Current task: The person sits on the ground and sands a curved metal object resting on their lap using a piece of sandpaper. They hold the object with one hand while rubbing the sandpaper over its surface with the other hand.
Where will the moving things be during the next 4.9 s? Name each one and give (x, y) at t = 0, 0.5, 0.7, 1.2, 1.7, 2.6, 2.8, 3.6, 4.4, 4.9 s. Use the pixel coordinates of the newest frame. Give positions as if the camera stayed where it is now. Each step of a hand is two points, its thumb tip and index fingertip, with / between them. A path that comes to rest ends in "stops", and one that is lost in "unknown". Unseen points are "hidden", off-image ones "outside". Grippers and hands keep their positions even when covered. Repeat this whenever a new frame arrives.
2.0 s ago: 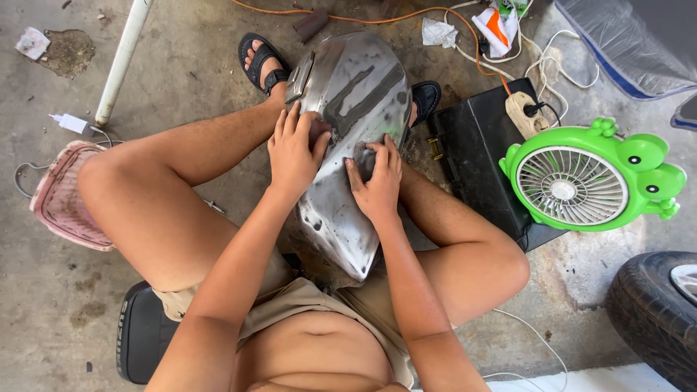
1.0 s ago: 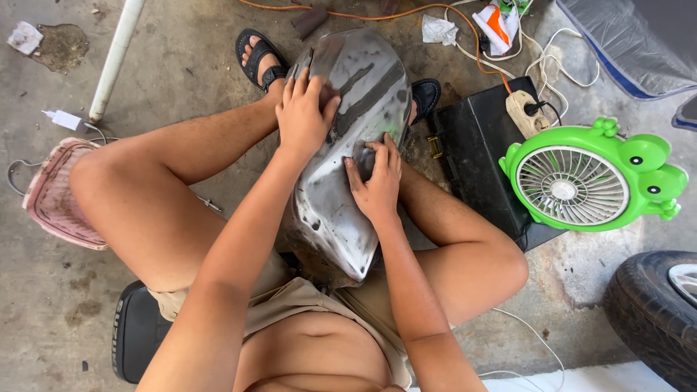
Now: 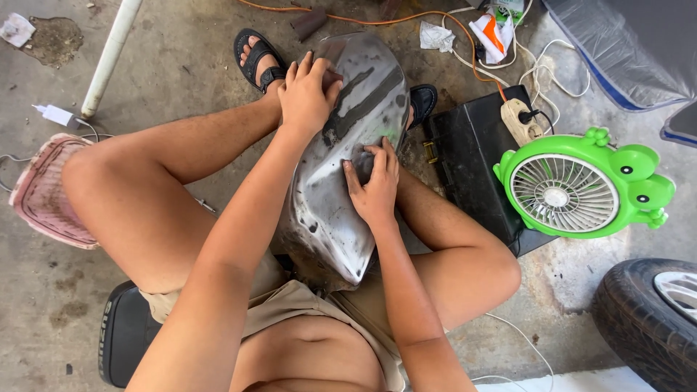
reddish-brown sandpaper piece: (329, 79) (310, 130) (328, 93) (308, 123) (348, 71) (365, 61) (350, 73) (370, 61) (361, 69) (316, 123)
left hand: (337, 87)/(328, 67) (322, 132)/(314, 119) (339, 101)/(329, 81) (319, 128)/(309, 109) (355, 82)/(351, 63) (370, 69)/(368, 53) (358, 82)/(356, 63) (374, 68)/(375, 57) (368, 77)/(368, 61) (329, 125)/(325, 113)

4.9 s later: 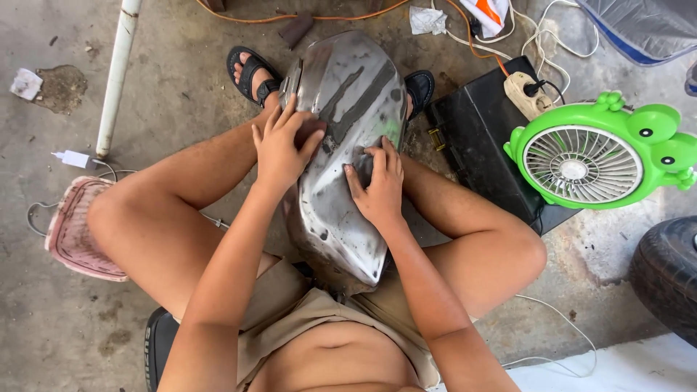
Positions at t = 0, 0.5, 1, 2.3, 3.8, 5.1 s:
reddish-brown sandpaper piece: (307, 130) (353, 65) (313, 122) (348, 67) (351, 64) (316, 107)
left hand: (320, 131)/(315, 118) (363, 72)/(358, 58) (324, 128)/(320, 114) (358, 73)/(354, 61) (362, 72)/(361, 56) (329, 108)/(327, 94)

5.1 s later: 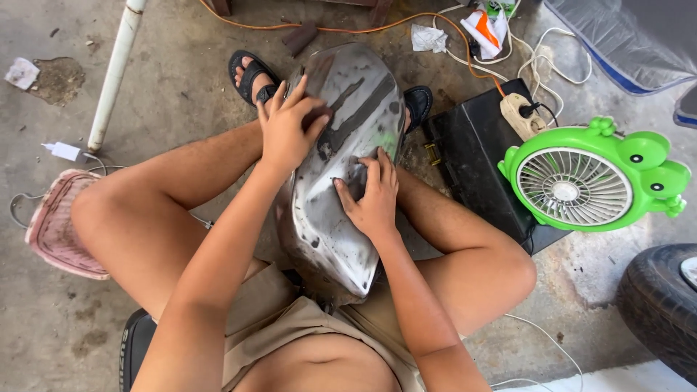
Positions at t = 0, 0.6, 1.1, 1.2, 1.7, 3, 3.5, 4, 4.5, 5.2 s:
reddish-brown sandpaper piece: (313, 117) (363, 65) (309, 119) (323, 101) (337, 89) (321, 104) (342, 83) (319, 110) (354, 76) (334, 91)
left hand: (325, 119)/(324, 105) (366, 73)/(367, 58) (322, 127)/(319, 109) (333, 108)/(333, 92) (345, 97)/(344, 79) (330, 111)/(332, 96) (350, 91)/(350, 74) (329, 115)/(330, 98) (360, 84)/(361, 71) (343, 99)/(343, 83)

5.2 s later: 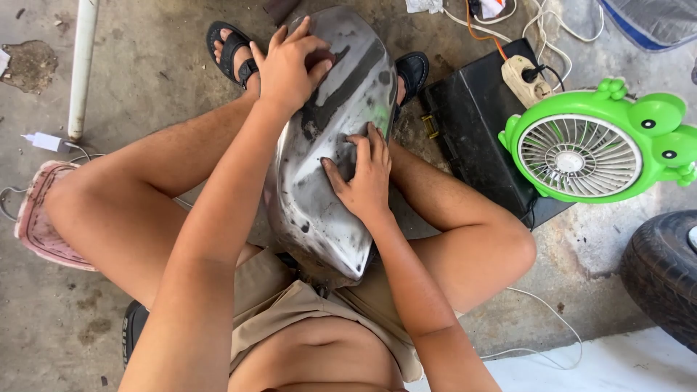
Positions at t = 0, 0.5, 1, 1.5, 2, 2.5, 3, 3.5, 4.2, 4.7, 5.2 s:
reddish-brown sandpaper piece: (316, 60) (284, 107) (312, 68) (342, 34) (353, 33) (307, 74) (299, 86) (348, 33) (280, 117) (258, 123) (265, 129)
left hand: (326, 68)/(325, 49) (298, 112)/(295, 93) (321, 75)/(321, 59) (349, 40)/(347, 29) (357, 41)/(358, 27) (317, 83)/(316, 63) (309, 95)/(309, 74) (357, 39)/(354, 25) (293, 116)/(290, 104) (218, 86)/(279, 98) (230, 94)/(278, 97)

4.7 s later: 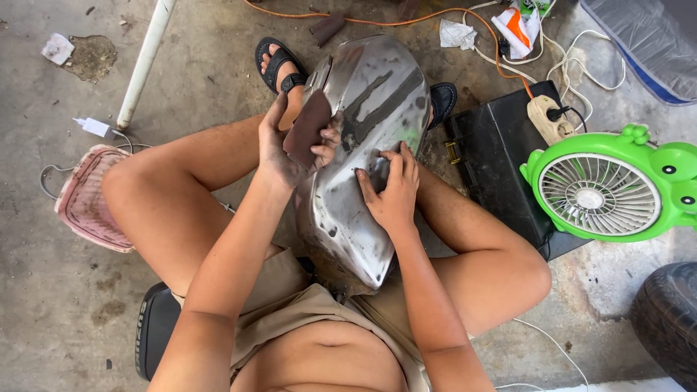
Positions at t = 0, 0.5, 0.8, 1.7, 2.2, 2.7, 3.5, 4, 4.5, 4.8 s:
reddish-brown sandpaper piece: (307, 127) (314, 133) (316, 137) (355, 153) (363, 161) (368, 148) (353, 145) (335, 95) (346, 94) (344, 97)
left hand: (278, 90)/(330, 106) (288, 98)/(330, 105) (304, 119)/(335, 103) (353, 159)/(331, 136) (359, 163)/(337, 145) (341, 155)/(352, 154) (371, 172)/(362, 150) (334, 118)/(319, 95) (333, 118)/(331, 70) (343, 125)/(343, 103)
right hand: (357, 170)/(381, 155) (358, 171)/(382, 156) (358, 170)/(382, 155) (387, 170)/(376, 171) (385, 172)/(401, 153) (372, 183)/(368, 187) (368, 179)/(377, 181) (366, 170)/(365, 173) (361, 173)/(363, 176) (361, 175)/(363, 176)

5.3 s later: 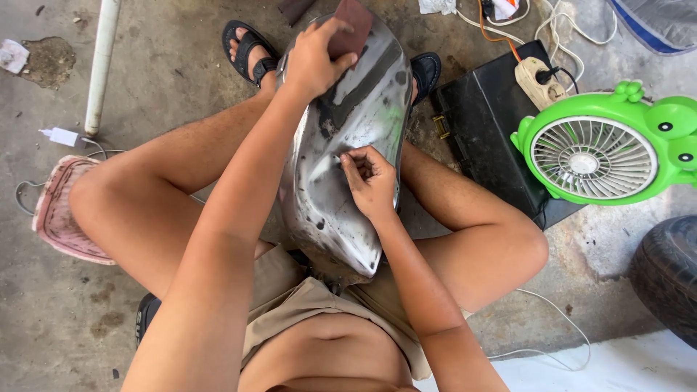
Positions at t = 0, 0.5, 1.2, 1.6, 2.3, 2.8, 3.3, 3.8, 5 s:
reddish-brown sandpaper piece: (348, 29) (342, 32) (354, 17) (316, 74) (353, 25) (327, 73) (352, 26) (312, 83) (334, 44)
left hand: (348, 61)/(347, 31) (342, 62)/(340, 30) (356, 46)/(349, 12) (324, 105)/(312, 71) (357, 52)/(350, 20) (331, 107)/(323, 71) (357, 53)/(349, 22) (323, 102)/(308, 76) (341, 73)/(330, 41)
right hand: (342, 159)/(344, 162) (342, 160)/(343, 163) (343, 160)/(345, 162) (341, 161)/(343, 164) (344, 159)/(346, 162) (341, 154)/(375, 114) stops

